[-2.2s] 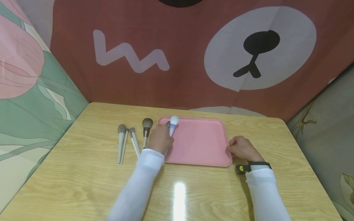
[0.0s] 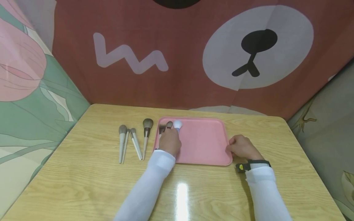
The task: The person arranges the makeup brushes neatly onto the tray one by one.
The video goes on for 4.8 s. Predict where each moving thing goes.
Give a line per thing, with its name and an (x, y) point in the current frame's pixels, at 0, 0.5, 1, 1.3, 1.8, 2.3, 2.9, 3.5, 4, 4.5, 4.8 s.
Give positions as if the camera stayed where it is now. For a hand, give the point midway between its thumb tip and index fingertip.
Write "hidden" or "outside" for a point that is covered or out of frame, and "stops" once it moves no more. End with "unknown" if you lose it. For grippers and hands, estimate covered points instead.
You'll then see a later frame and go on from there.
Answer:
large grey tapered brush: (122, 144) (122, 144) (122, 144) (122, 144) (122, 144) (121, 143) (118, 141) (116, 141) stops
left hand: (177, 138) (172, 135) (160, 130) (142, 129) (122, 136) (122, 144) (118, 146) (115, 144) stops

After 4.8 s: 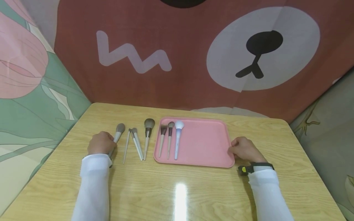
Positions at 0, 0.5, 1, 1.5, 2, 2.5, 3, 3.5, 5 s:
large grey tapered brush: (116, 141) (115, 140) (115, 140) (115, 141) (115, 141) (118, 137) (127, 135) (142, 134) (191, 134)
left hand: (114, 144) (114, 144) (114, 144) (114, 144) (114, 144) (119, 140) (127, 137) (141, 137) (189, 137)

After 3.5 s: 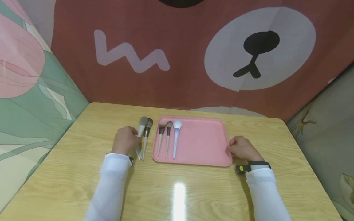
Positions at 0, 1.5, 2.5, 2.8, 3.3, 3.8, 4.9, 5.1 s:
large grey tapered brush: (139, 134) (188, 134) (188, 134) (188, 134) (188, 134) (186, 139) stops
left hand: (140, 137) (187, 137) (187, 138) (187, 139) (187, 140) (186, 139) (145, 127) (131, 131)

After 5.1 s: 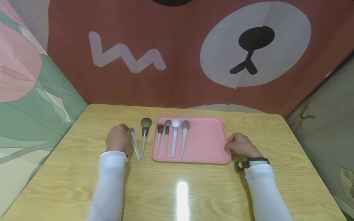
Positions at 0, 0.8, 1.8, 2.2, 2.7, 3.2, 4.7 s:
thin grey detail brush: hidden (122, 142) (121, 141) (122, 140) (121, 140) (120, 140) (141, 133)
left hand: (129, 132) (122, 142) (121, 141) (121, 141) (120, 141) (119, 141) (142, 133)

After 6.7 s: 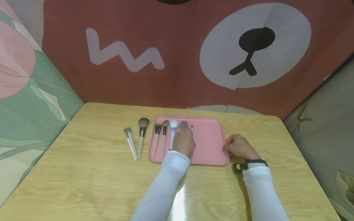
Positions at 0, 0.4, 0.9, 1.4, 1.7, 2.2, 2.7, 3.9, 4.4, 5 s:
thin grey detail brush: (192, 135) (192, 130) (192, 130) (191, 129) (189, 144) stops
left hand: (191, 138) (193, 136) (193, 137) (192, 136) (185, 134) (179, 123) (144, 122) (127, 140) (124, 141) (125, 142)

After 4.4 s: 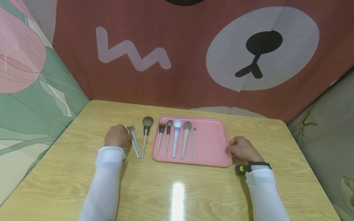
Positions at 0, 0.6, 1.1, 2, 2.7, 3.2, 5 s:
slim brown-tipped eyeshadow brush: (133, 142) (132, 142) (125, 143) (119, 133) (117, 133) (117, 134) (123, 132)
left hand: (129, 139) (129, 140) (123, 135) (117, 136) (114, 138) (115, 138) (122, 132)

